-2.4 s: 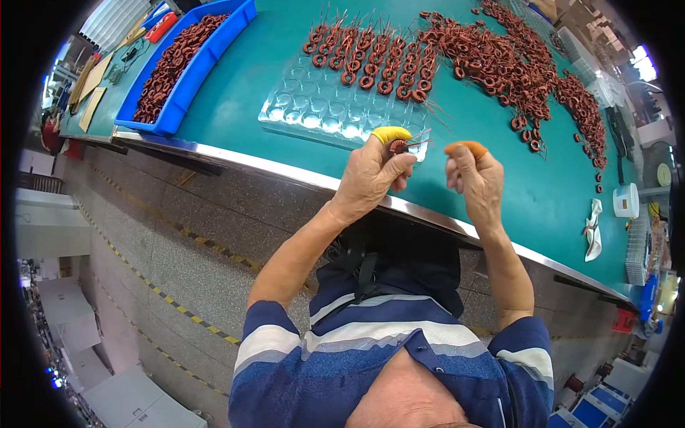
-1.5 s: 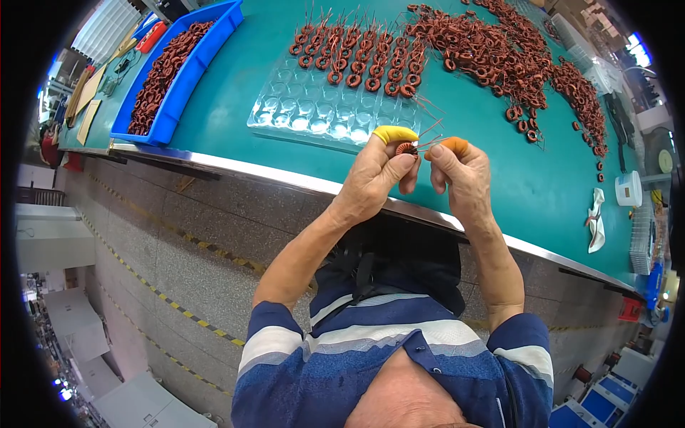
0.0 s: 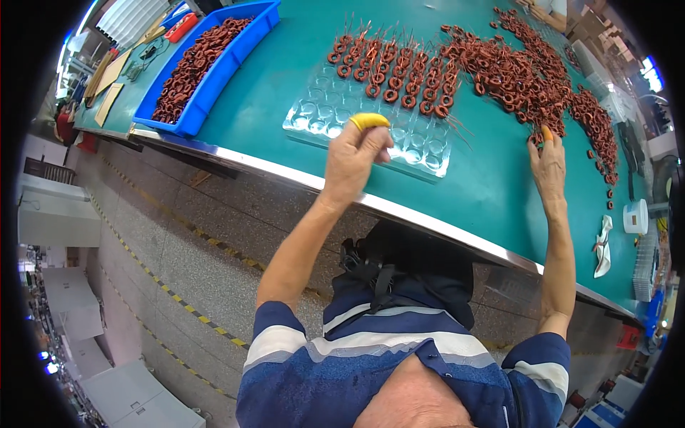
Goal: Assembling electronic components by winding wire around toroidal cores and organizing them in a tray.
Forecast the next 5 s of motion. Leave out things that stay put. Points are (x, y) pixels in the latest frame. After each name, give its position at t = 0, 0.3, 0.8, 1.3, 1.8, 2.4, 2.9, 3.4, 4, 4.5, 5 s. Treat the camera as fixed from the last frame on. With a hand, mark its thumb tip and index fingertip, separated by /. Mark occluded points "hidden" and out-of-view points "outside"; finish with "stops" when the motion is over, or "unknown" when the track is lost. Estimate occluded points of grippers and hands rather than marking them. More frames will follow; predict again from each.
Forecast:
copper-wound toroidal coil: (371, 133) (344, 86) (349, 87) stops
copper-wound toroidal coil: hidden (538, 147) (575, 152) (477, 155) (462, 166) (448, 177) (452, 162) (449, 169) (438, 171) (432, 177) (432, 179)
left hand: (384, 129)/(386, 125) (346, 77)/(341, 75) (356, 74)/(346, 64) (476, 160)/(479, 143) (463, 166)/(464, 158) (457, 185)/(457, 169) (455, 169)/(452, 148) (459, 173)/(458, 166) (445, 177)/(449, 165) (438, 180)/(438, 171) (441, 182)/(441, 173)
right hand: (533, 140)/(542, 130) (532, 148)/(538, 141) (570, 141)/(571, 137) (488, 147)/(488, 137) (496, 143)/(483, 134) (470, 160)/(460, 157) (458, 180)/(466, 173) (488, 165)/(472, 163) (466, 174)/(453, 172) (480, 165)/(462, 164) (465, 166)/(455, 177)

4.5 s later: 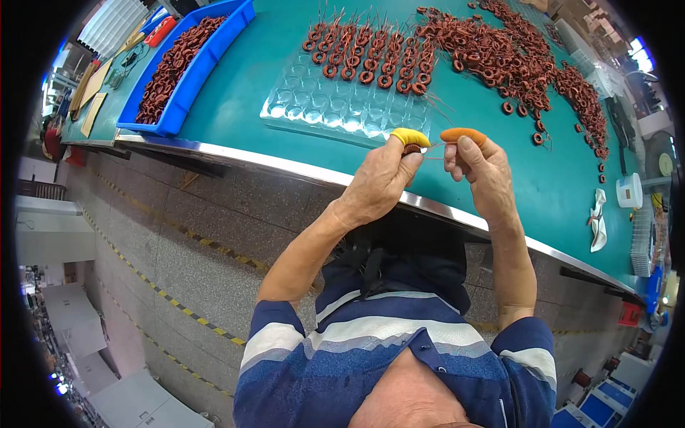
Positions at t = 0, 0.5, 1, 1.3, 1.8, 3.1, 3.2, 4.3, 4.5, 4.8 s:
copper-wound toroidal coil: (412, 150) (413, 152) (408, 155) (402, 156) (407, 154) hidden hidden (412, 160) (413, 160) (370, 131)
left hand: (419, 154)/(420, 146) (423, 156)/(423, 148) (419, 159)/(420, 146) (406, 149)/(415, 157) (414, 159)/(422, 149) (408, 195)/(410, 180) (404, 195)/(405, 183) (419, 157)/(427, 154) (417, 154)/(425, 153) (378, 126)/(384, 119)
right hand: (462, 137)/(444, 138) (447, 138)/(438, 151) (458, 148)/(435, 156) (445, 155)/(446, 132) (440, 150)/(429, 162) (428, 166)/(424, 174) (426, 167)/(422, 175) (435, 151)/(426, 146) (435, 146)/(429, 143) (499, 124)/(506, 113)

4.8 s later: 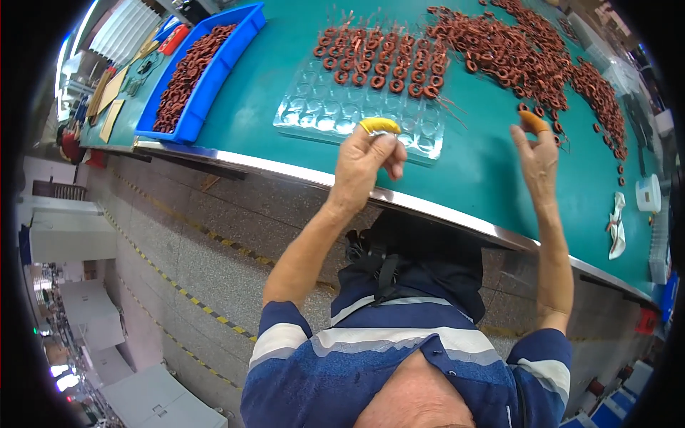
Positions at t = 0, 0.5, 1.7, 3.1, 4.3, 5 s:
copper-wound toroidal coil: (380, 139) (312, 64) stops
copper-wound toroidal coil: (522, 108) (522, 108) (515, 107) (423, 165) (412, 157) (418, 169)
left hand: (388, 134)/(394, 127) (308, 58)/(306, 56) (349, 107)/(352, 100) (443, 174)/(443, 154) (421, 156)/(430, 149) (427, 172)/(433, 160)
right hand: (513, 126)/(521, 114) (529, 121)/(538, 110) (521, 109)/(516, 96) (451, 152)/(450, 140) (443, 166)/(448, 156) (464, 146)/(445, 151)

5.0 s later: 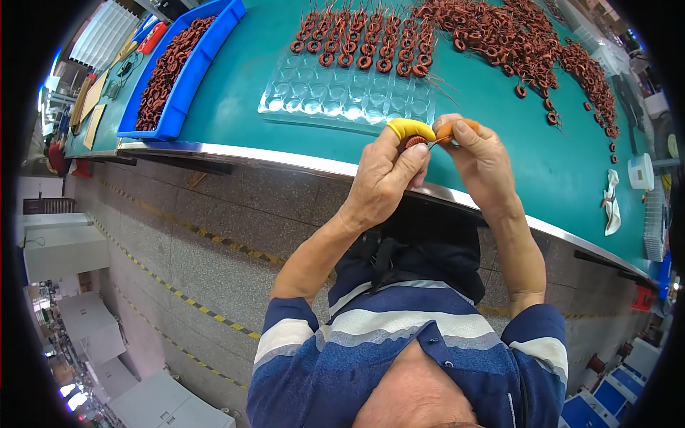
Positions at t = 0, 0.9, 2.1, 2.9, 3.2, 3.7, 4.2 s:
copper-wound toroidal coil: (416, 144) (400, 142) (397, 141) (401, 136) (417, 149) (419, 152) (411, 154)
left hand: (423, 149)/(428, 137) (417, 149)/(417, 131) (402, 138)/(412, 137) (410, 135)/(415, 131) (424, 155)/(421, 134) (421, 160)/(427, 142) (406, 151)/(421, 143)
right hand: (460, 122)/(440, 128) (454, 134)/(438, 139) (459, 135)/(447, 137) (447, 140)/(432, 146) (442, 140)/(431, 157) (443, 154)/(438, 163) (436, 144)/(432, 147)

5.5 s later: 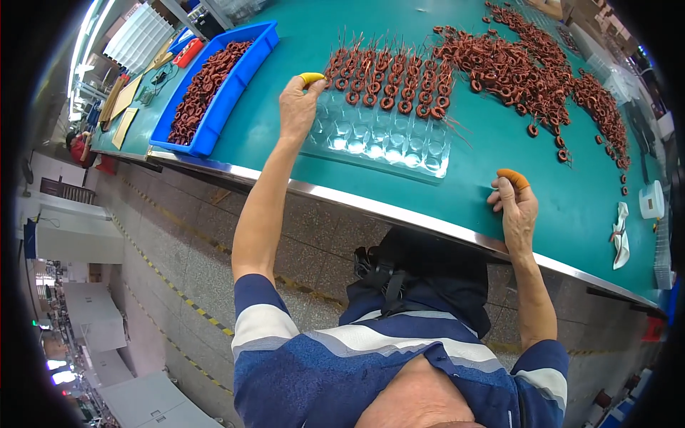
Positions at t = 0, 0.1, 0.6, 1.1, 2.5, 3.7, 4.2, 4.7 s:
copper-wound toroidal coil: (320, 89) (328, 88) (336, 95) (341, 100) stops
copper-wound toroidal coil: (562, 155) (562, 155) (567, 157) (570, 158) (456, 209) (456, 191) (423, 170) (431, 179)
left hand: (323, 82)/(321, 80) (329, 81)/(326, 78) (332, 85)/(327, 84) (335, 118)/(336, 109) (456, 188)/(474, 199) (472, 191)/(477, 172) (434, 175)/(438, 160) (441, 182)/(442, 167)
right hand: (503, 179)/(498, 173) (498, 178)/(493, 173) (542, 145)/(550, 134) (562, 148)/(565, 144) (487, 175)/(486, 179) (502, 165)/(491, 168) (479, 162)/(460, 156) (473, 166)/(458, 174)

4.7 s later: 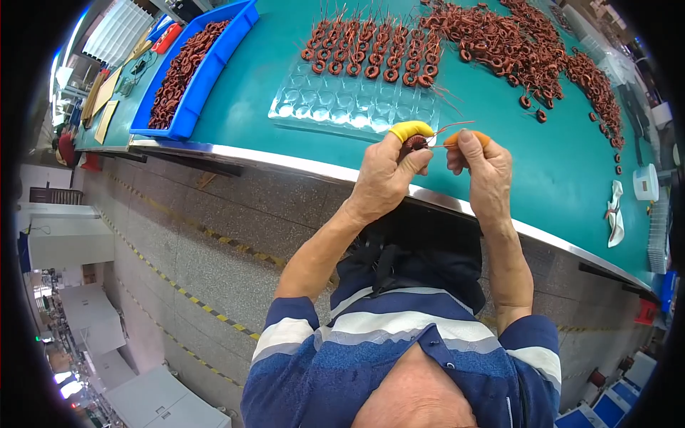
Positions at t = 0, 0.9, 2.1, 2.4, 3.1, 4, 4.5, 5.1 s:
copper-wound toroidal coil: (417, 143) (404, 152) (428, 158) (426, 169) (428, 172) (417, 162) (313, 95) (301, 63)
left hand: (429, 149)/(429, 133) (411, 153)/(420, 146) (433, 170)/(432, 145) (431, 188)/(433, 158) (440, 191)/(429, 163) (420, 157)/(429, 155) (321, 86)/(326, 84) (302, 56)/(299, 54)
right hand: (463, 132)/(447, 140) (440, 151)/(435, 141) (453, 152)/(444, 160) (447, 159)/(442, 170) (452, 166)/(452, 169) (442, 151)/(436, 144) (532, 106)/(541, 96) (542, 102)/(544, 99)

